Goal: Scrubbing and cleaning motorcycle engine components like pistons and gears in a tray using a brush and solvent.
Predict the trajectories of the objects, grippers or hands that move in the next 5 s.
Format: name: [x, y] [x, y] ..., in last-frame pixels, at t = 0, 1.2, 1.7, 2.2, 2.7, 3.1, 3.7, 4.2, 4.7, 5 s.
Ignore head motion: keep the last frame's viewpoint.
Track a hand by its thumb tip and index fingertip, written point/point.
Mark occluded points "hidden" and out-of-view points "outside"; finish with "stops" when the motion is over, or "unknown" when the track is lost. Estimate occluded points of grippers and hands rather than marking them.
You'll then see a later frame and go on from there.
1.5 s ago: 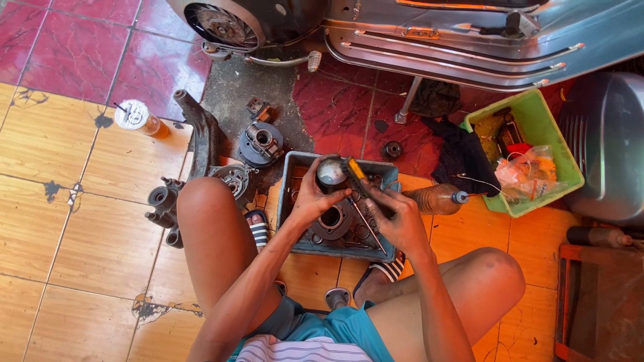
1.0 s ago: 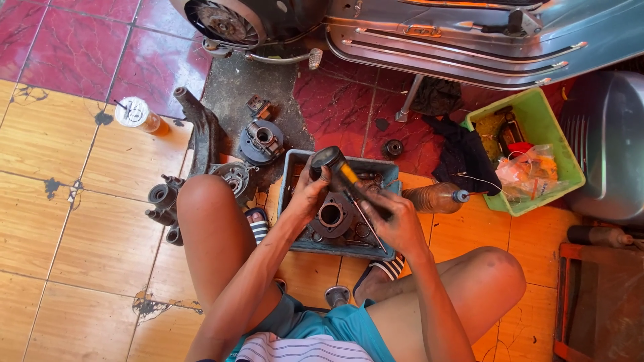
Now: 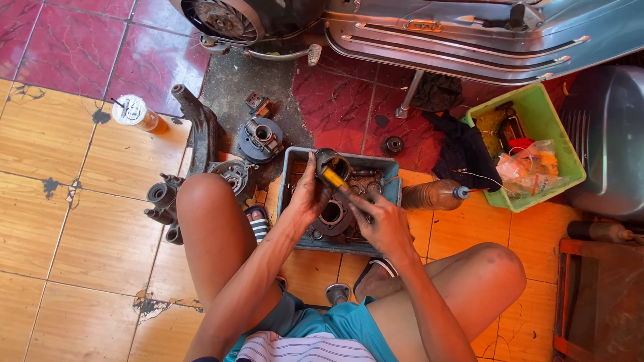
metal engine piston: [332, 168] [324, 171] [330, 175] [330, 172] [319, 164] [317, 167] [317, 163] [321, 159] [306, 173] [313, 182]
yellow-handled scrub brush: [351, 196] [367, 207] [362, 198] [363, 185] [347, 199] [353, 200] [349, 203] [361, 218] [342, 201] [339, 197]
left hand: [312, 154]/[325, 155] [308, 153]/[325, 152] [316, 157]/[333, 153] [318, 155]/[329, 159] [304, 151]/[318, 150] [310, 147]/[311, 147] [319, 153]/[318, 151] [318, 149]/[321, 149] [296, 151]/[290, 160] [309, 160]/[292, 168]
right hand: [355, 209]/[347, 200] [376, 221]/[367, 212] [361, 210]/[358, 202] [362, 200]/[361, 191] [350, 213]/[342, 205] [357, 211]/[349, 201] [347, 215]/[340, 203] [361, 200]/[350, 193] [341, 217]/[346, 207] [339, 212]/[345, 199]

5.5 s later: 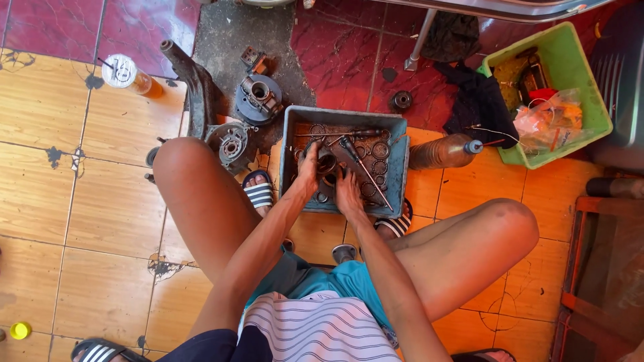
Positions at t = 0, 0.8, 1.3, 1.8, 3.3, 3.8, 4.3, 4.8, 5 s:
metal engine piston: [324, 161] [327, 164] [329, 163] [334, 161] [336, 155] [335, 156] [338, 150] [329, 143] [328, 141]
left hand: [321, 138]/[304, 150] [317, 143]/[308, 153] [324, 144]/[321, 149] [329, 146]/[328, 149] [332, 142]/[325, 143] [331, 142]/[324, 144] [333, 133]/[331, 141] [320, 130]/[322, 132] [320, 129]/[321, 133]
right hand: [342, 189]/[340, 168] [334, 173]/[336, 165] [327, 173]/[330, 171] [334, 170]/[338, 166] [342, 163]/[347, 152] [341, 165]/[347, 154] [353, 148]/[354, 135] [334, 160]/[341, 151] [327, 163]/[329, 154]

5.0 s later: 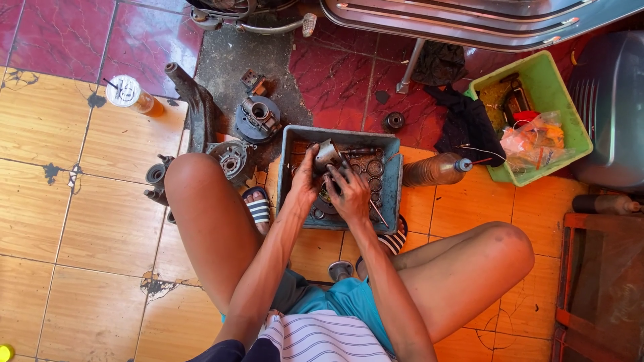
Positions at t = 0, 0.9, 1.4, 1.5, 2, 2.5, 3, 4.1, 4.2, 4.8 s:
metal engine piston: [326, 156] [323, 153] [329, 158] [330, 160] [344, 144] [338, 139] [339, 146] [358, 151] [366, 147] [343, 167]
left hand: [319, 144]/[320, 148] [315, 145]/[315, 153] [322, 146]/[316, 149] [323, 149]/[320, 150] [332, 133]/[339, 139] [322, 118]/[339, 123] [330, 127]/[341, 129] [299, 123]/[341, 120] [322, 136]/[335, 121] [341, 163]/[344, 154]
right hand: [326, 177]/[328, 168] [325, 185]/[327, 164] [333, 172]/[350, 155] [340, 170]/[347, 150] [351, 152]/[358, 145] [343, 157]/[349, 144] [347, 164]/[351, 148] [358, 165]/[364, 159] [370, 162]/[375, 158] [355, 182]/[357, 173]

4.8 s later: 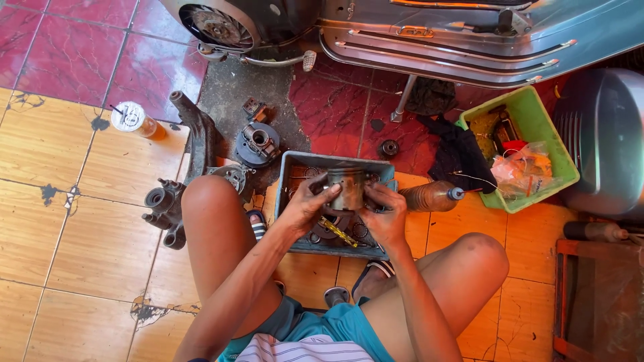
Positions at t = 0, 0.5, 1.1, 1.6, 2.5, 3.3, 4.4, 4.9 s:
metal engine piston: [345, 188] [343, 192] [347, 198] [346, 200] [356, 189] [356, 188] [338, 200] [337, 200]
left hand: [343, 184]/[345, 176] [343, 189]/[343, 179] [348, 199]/[348, 183] [352, 202]/[352, 184] [339, 179]/[346, 189] [331, 172]/[331, 203] [349, 181]/[340, 184] [356, 197]/[344, 191]
right hand: [356, 203]/[359, 194] [344, 221]/[359, 219] [347, 229]/[362, 231] [347, 238]/[363, 235] [357, 219]/[368, 207] [358, 200]/[365, 204] [340, 231]/[348, 212] [337, 256]/[345, 235]

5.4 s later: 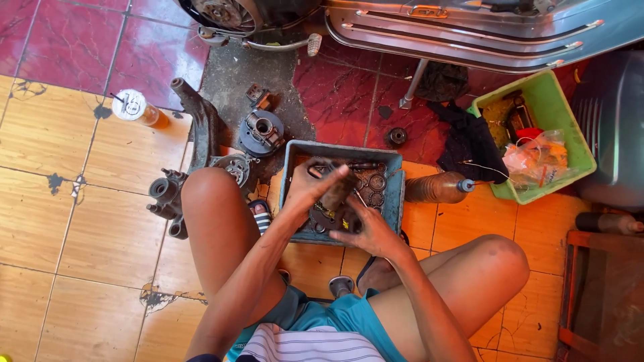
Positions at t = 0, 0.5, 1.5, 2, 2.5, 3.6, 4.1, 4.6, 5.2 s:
metal engine piston: [339, 188] [329, 174] [319, 168] [344, 183] [343, 192] [337, 173] [340, 170] [331, 171] [330, 169]
steel piston pin: hidden [332, 152] [338, 158] hidden hidden [359, 183] [361, 183] [360, 178] [369, 175]
left hand: [345, 169]/[331, 163] [339, 159]/[330, 164] [340, 182]/[315, 134] [350, 175]/[345, 164] [350, 167]/[350, 179] [349, 164]/[342, 163] [358, 172]/[346, 149] [342, 155]/[337, 152] [357, 184]/[342, 165]
right hand: [329, 239]/[337, 208] [319, 235]/[326, 190] [356, 196]/[360, 168] [373, 176]/[366, 203] [361, 178]/[363, 201] [373, 175]/[371, 202] [371, 175]/[368, 202] [375, 172]/[369, 191] [369, 175]/[363, 165]

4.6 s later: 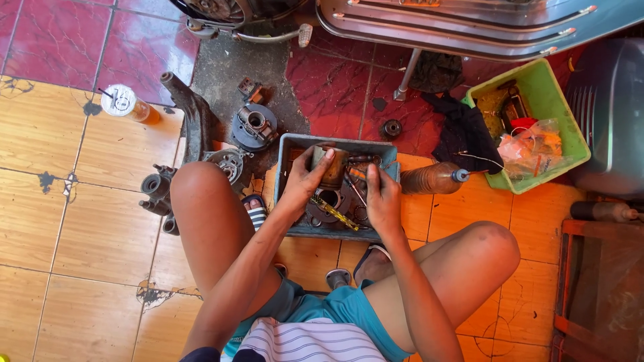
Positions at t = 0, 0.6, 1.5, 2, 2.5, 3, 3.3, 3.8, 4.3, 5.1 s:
metal engine piston: [328, 167] [328, 165] [337, 179] [326, 155] [324, 163] [327, 167] [330, 169] [329, 169] [350, 165] [349, 169]
steel piston pin: [357, 175] [366, 172] [370, 202] [353, 173] [346, 171] [344, 168] [345, 170] [345, 170] hidden hidden
left hand: [340, 151]/[335, 148] [354, 181]/[340, 162] [350, 185]/[346, 161] [345, 162]/[326, 137] [340, 174]/[326, 148] [345, 179]/[329, 152] [348, 182]/[333, 153] [347, 182]/[334, 153] [370, 189]/[361, 145] [332, 155]/[344, 158]
right hand: [373, 168]/[366, 187] [366, 172]/[361, 161] [353, 185]/[343, 175] [345, 180]/[355, 170] [348, 193]/[350, 185] [343, 185]/[345, 180] [342, 184]/[342, 177] [342, 188]/[350, 166] [367, 150]/[358, 149] [328, 182]/[353, 152]

